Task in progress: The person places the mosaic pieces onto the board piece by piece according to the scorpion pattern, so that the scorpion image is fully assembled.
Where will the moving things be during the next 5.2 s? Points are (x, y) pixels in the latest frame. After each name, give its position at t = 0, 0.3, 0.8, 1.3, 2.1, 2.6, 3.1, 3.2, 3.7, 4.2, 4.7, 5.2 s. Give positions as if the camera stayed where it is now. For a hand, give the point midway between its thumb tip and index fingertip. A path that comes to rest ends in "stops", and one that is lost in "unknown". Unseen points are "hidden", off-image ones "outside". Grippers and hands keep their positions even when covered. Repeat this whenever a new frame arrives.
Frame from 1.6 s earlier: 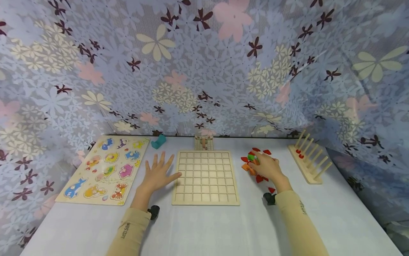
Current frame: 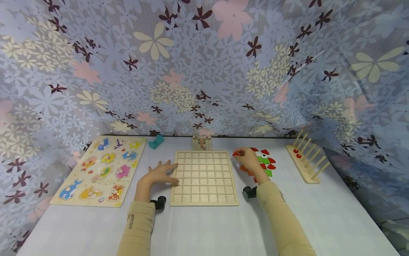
red quarter-circle mosaic piece: (236, 154) (234, 154) (230, 154) (227, 159) (224, 161) stops
green square mosaic piece: (249, 157) (249, 157) (249, 157) (249, 157) (249, 157) (249, 157) (249, 157) (249, 157) (249, 157) (249, 156) (248, 154) (236, 153)
right hand: (239, 154) (238, 154) (233, 155) (232, 155) (229, 159) (233, 156) (248, 155) (250, 155) (253, 156) (254, 156) (252, 153) (242, 151)

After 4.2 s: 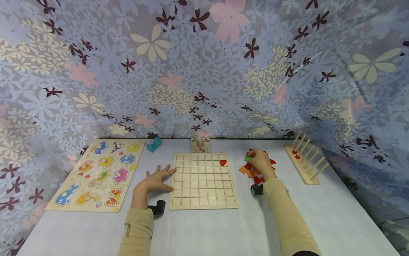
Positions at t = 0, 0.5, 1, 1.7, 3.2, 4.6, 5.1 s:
green square mosaic piece: (248, 158) (247, 156) (235, 154) (221, 158) (216, 163) stops
red quarter-circle mosaic piece: (248, 166) (248, 166) hidden hidden hidden (246, 162) (239, 151)
right hand: (253, 158) (251, 155) (240, 152) (227, 155) (237, 155) (245, 161) (239, 151)

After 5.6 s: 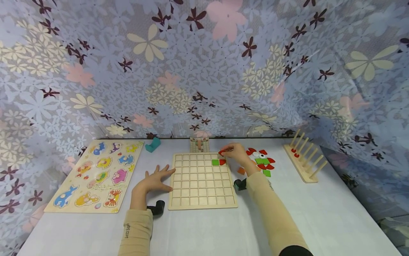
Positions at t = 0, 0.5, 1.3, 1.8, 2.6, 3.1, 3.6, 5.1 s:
red quarter-circle mosaic piece: (222, 152) (216, 155) stops
white eye mosaic piece: (256, 154) (256, 154) (256, 154) (256, 154) (256, 154) (256, 154) (256, 154) (229, 151)
right hand: (226, 151) (222, 153) (220, 155) (221, 155) (245, 151) (258, 152) (259, 154) (233, 150)

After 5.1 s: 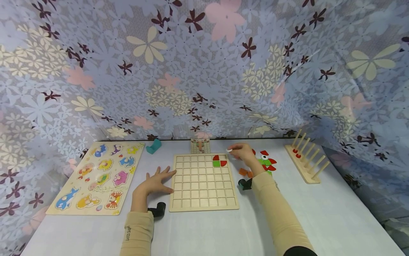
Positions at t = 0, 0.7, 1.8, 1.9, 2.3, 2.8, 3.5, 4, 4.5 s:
white eye mosaic piece: (229, 151) (225, 151) (210, 153) (210, 154) (209, 156) stops
right hand: (234, 150) (229, 150) (214, 151) (214, 151) (214, 154) (213, 156) (215, 154) (226, 148) (242, 150)

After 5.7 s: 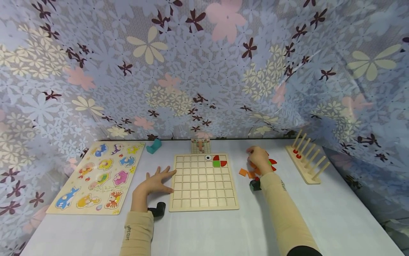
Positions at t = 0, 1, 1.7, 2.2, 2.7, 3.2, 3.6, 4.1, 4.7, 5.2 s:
red quarter-circle mosaic piece: (250, 152) (234, 152) (226, 152) (214, 156) (209, 162) stops
right hand: (252, 156) (239, 151) (229, 151) (219, 155) (214, 161) (213, 163) (214, 161) (223, 158) (239, 161) (245, 169)

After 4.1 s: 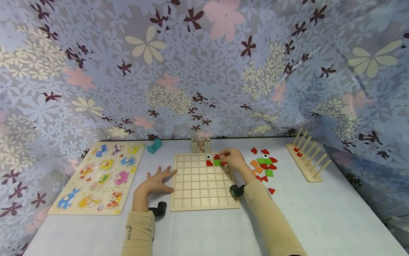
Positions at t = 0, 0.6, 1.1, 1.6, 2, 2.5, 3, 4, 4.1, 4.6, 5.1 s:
orange square mosaic piece: (244, 171) (244, 171) (244, 171) (245, 170) (241, 164) (234, 161) (218, 158) (202, 162) stops
right hand: (224, 157) (239, 160) (246, 168) (246, 169) (245, 163) (237, 160) (224, 157) (208, 160) (208, 160) (207, 162) (209, 158)

